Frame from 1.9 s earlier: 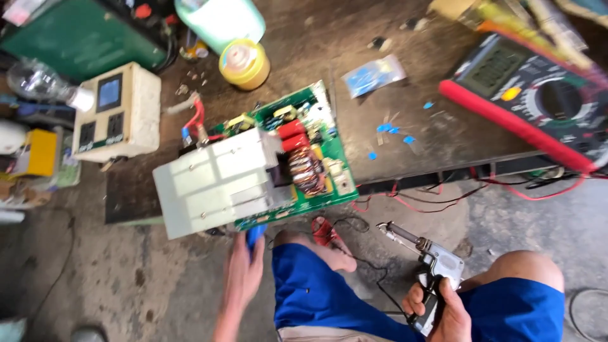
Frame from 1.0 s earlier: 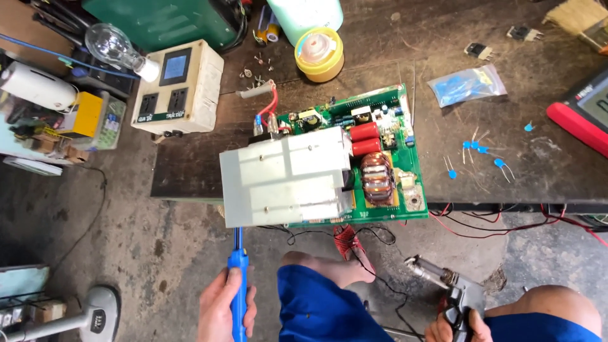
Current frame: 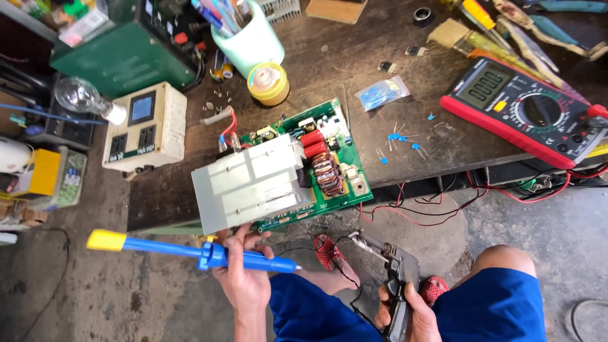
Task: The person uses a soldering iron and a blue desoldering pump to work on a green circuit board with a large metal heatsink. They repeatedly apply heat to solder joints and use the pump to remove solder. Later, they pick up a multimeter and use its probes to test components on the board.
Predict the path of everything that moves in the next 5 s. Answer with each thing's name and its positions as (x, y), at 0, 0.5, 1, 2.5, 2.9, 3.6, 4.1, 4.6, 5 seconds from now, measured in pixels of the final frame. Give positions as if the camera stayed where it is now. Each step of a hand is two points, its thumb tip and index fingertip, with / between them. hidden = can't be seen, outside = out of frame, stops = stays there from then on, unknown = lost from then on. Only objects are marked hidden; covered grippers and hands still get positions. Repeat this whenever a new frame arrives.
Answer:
blue desoldering pump: (215, 256) (216, 242) (216, 213) (225, 215) stops
black soldering gun: (402, 272) (399, 274) (388, 261) (384, 256) (387, 257) (387, 255) (394, 255) (402, 255) (404, 258)
green circuit board with heatsink: (283, 174) (297, 163) (330, 139) (345, 142) stops
left hand: (233, 239)/(232, 227) (242, 224)/(240, 229) (244, 192)/(247, 195) (249, 201)/(248, 203) (250, 204)/(249, 206) (251, 206)/(250, 209) stops
right hand: (410, 284)/(387, 287) (399, 291)/(382, 284) (378, 280)/(358, 265) (374, 275)/(350, 263) (376, 281)/(354, 264) (376, 278)/(356, 267) (383, 279)/(362, 270) (395, 276)/(369, 260) (397, 280)/(370, 273)

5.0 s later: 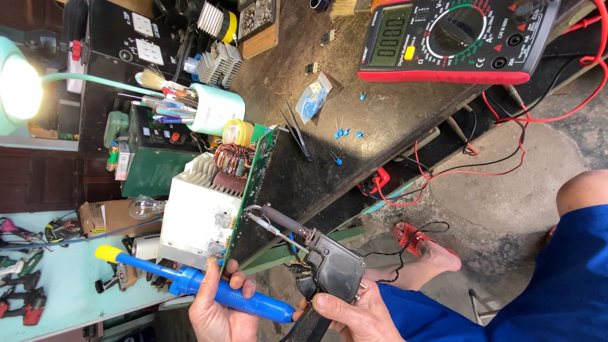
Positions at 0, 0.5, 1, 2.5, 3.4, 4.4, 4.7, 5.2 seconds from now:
blue desoldering pump: (190, 280) (188, 280) (188, 281) (187, 284) (187, 284) (229, 293) (246, 288) (236, 316)
black soldering gun: (334, 269) (333, 270) (333, 271) (333, 273) (333, 273) (365, 271) (375, 266) (372, 266)
green circuit board with heatsink: (217, 198) (215, 198) (215, 197) (215, 197) (213, 197) (252, 210) (264, 212) (259, 218)
left hand: (211, 263)/(218, 263) (210, 263)/(217, 264) (210, 264)/(216, 265) (210, 265)/(217, 267) (209, 266)/(216, 268) (259, 273)/(247, 257) (271, 267)/(253, 252) (253, 292)/(255, 302)
right hand: (314, 299)/(305, 294) (313, 301)/(304, 291) (314, 301)/(304, 297) (315, 304)/(304, 294) (317, 305)/(302, 291) (367, 285)/(353, 291) (380, 279)/(361, 284) (381, 278)/(362, 284)

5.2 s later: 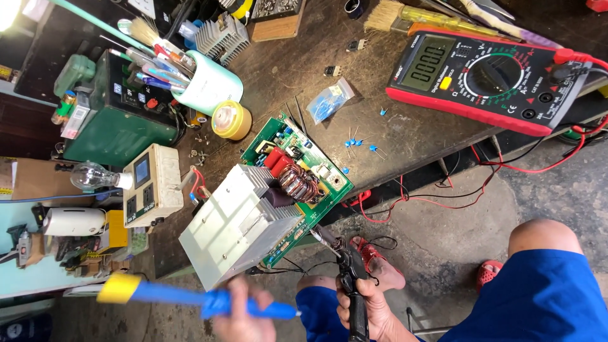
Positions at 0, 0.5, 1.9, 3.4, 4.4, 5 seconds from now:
blue desoldering pump: (217, 303) (201, 333) (224, 278) (241, 282) outside (308, 311)
black soldering gun: (351, 269) (347, 269) (348, 275) (351, 279) (402, 270) (410, 273)
left hand: (239, 279)/(238, 290) outside/(193, 338) (221, 337)/(197, 259) (254, 312)/(218, 261) (273, 327)/(276, 325) (307, 289)/(297, 296)
right hand: (359, 281)/(339, 285) (356, 280)/(337, 285) (355, 289)/(335, 293) (357, 293)/(337, 296) (402, 284)/(392, 292) (408, 285)/(399, 290)

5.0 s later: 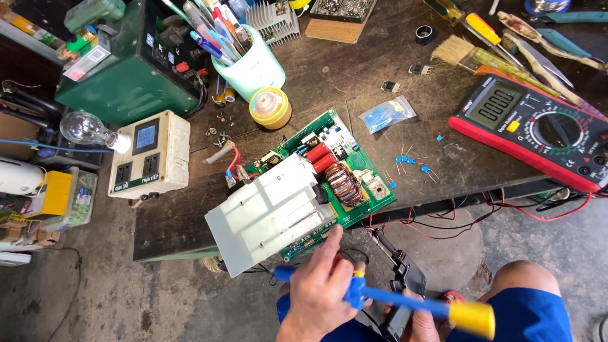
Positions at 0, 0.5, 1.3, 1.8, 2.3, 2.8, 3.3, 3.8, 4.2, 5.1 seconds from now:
blue desoldering pump: (356, 291) (292, 321) (246, 275) (220, 282) (194, 259) (191, 249) (191, 251) stops
black soldering gun: (408, 277) (408, 282) (410, 284) (409, 280) (385, 280) (384, 275) (379, 275) (374, 276) (375, 275) (381, 275)
green circuit board with heatsink: (299, 194) (299, 194) (289, 192) (269, 189) (232, 157) stops
left hand: (357, 270)/(344, 276) (323, 303)/(315, 300) (270, 255)/(272, 260) (249, 251)/(249, 254) (220, 227)/(225, 233) (213, 222)/(219, 227) (214, 224)/(219, 229) (215, 227)/(222, 234) stops
right hand: (406, 288)/(394, 292) (409, 296)/(393, 293) (412, 303)/(393, 297) (403, 300)/(382, 292) (369, 304)/(350, 275) (370, 296)/(347, 271) (363, 298)/(346, 274) (358, 300)/(340, 276) (360, 301)/(343, 280) (372, 300)/(342, 269)

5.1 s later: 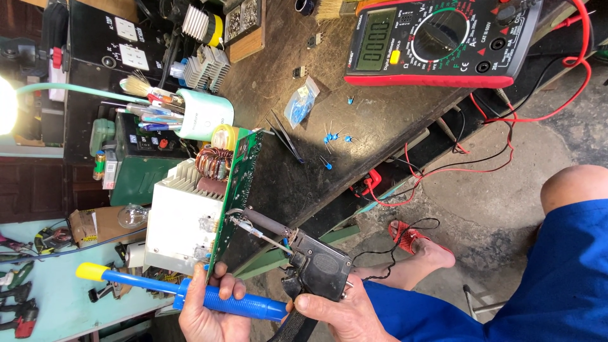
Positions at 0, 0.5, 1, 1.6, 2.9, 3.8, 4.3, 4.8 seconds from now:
blue desoldering pump: (185, 294) (187, 295) (186, 296) (186, 297) (221, 321) outside outside outside
black soldering gun: (320, 268) (321, 269) (322, 269) (321, 270) (345, 280) (353, 273) stops
green circuit board with heatsink: (200, 201) (201, 201) (200, 201) (200, 202) (224, 228) stops
left hand: (199, 268)/(208, 269) (199, 268)/(208, 270) (199, 269)/(208, 271) (199, 271)/(209, 274) (234, 290)/(227, 279) (287, 330)/outside outside outside/(105, 322)
right hand: (295, 298)/(287, 272) (299, 301)/(293, 284) (300, 300)/(290, 271) (301, 302)/(294, 282) (339, 304)/(321, 291) (356, 293)/(342, 295) (359, 291)/(343, 292) (344, 283)/(331, 290)

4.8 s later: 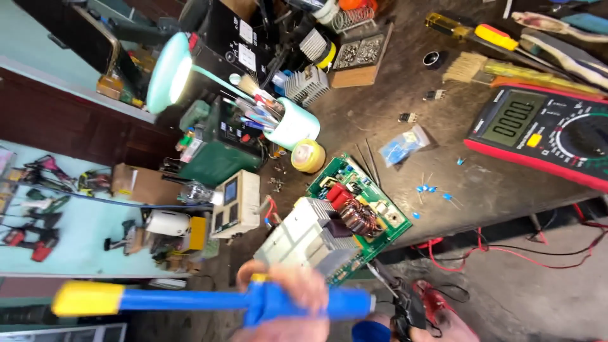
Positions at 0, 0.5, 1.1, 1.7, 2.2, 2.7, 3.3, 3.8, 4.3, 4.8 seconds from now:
blue desoldering pump: (261, 302) (277, 329) outside outside outside (295, 329) (258, 278) (269, 272) (265, 277) (274, 276)
black soldering gun: (407, 306) (421, 321) (417, 321) (418, 318) (408, 307) (402, 300) (399, 303) (395, 306) (394, 308) (393, 312)
right hand: (394, 314)/(377, 317) (429, 338)/(408, 335) (427, 338)/(403, 330) (427, 338)/(406, 334) (416, 323)/(396, 322) (409, 318)/(389, 318) (402, 321)/(384, 320) (399, 327)/(379, 324) (400, 328)/(380, 327) (396, 331)/(375, 329)

